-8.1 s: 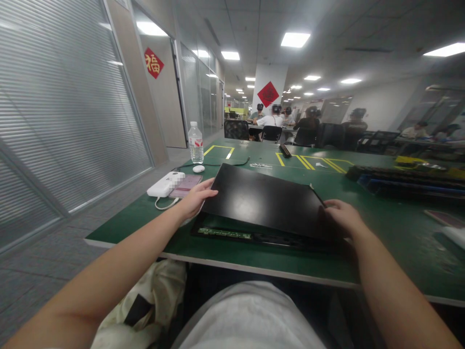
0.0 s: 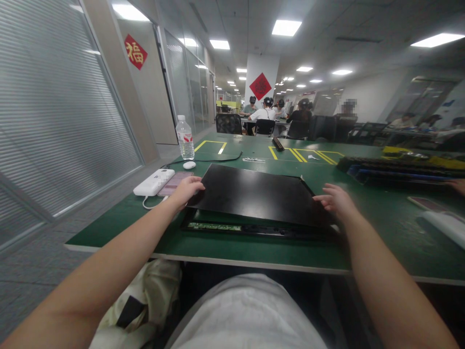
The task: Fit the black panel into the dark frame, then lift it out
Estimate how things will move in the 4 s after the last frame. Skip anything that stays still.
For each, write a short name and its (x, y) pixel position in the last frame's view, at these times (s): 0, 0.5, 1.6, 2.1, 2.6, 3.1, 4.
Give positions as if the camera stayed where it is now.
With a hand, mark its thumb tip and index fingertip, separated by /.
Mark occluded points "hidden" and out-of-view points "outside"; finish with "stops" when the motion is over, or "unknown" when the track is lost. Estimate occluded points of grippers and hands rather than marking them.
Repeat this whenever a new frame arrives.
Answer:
left hand: (205, 188)/(206, 183) (207, 189)/(205, 183) (210, 192)/(207, 185) (209, 184)/(206, 184) (209, 185)/(206, 181) (210, 193)/(208, 190) (208, 195)/(207, 196)
right hand: (322, 191)/(323, 185) (322, 190)/(321, 185) (317, 194)/(316, 190) (316, 199)/(316, 193) stops

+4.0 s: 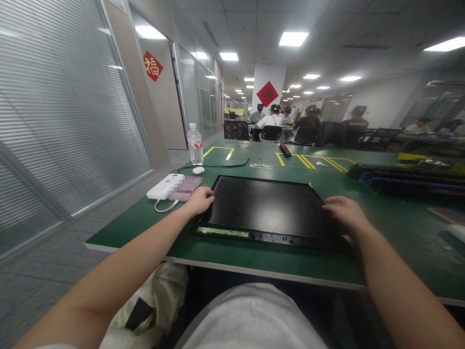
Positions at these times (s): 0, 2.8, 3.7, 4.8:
left hand: (216, 200)/(215, 201) (302, 326)/(229, 292) (241, 197)/(237, 197) (217, 189)/(216, 182)

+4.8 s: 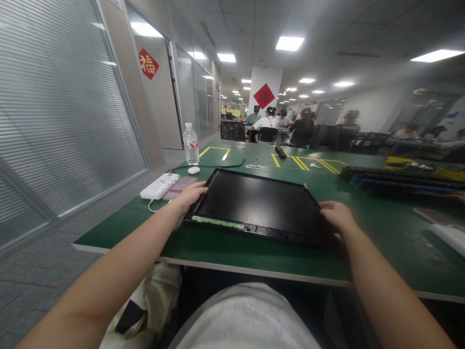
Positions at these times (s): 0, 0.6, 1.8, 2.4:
flat black panel: (258, 202) (257, 201) (258, 199) (261, 186)
left hand: (212, 190)/(211, 182) (216, 191)/(209, 181) (216, 189)/(216, 178) (210, 182)/(212, 168)
right hand: (322, 212)/(318, 207) (322, 212)/(318, 205) (315, 206)/(313, 201) unknown

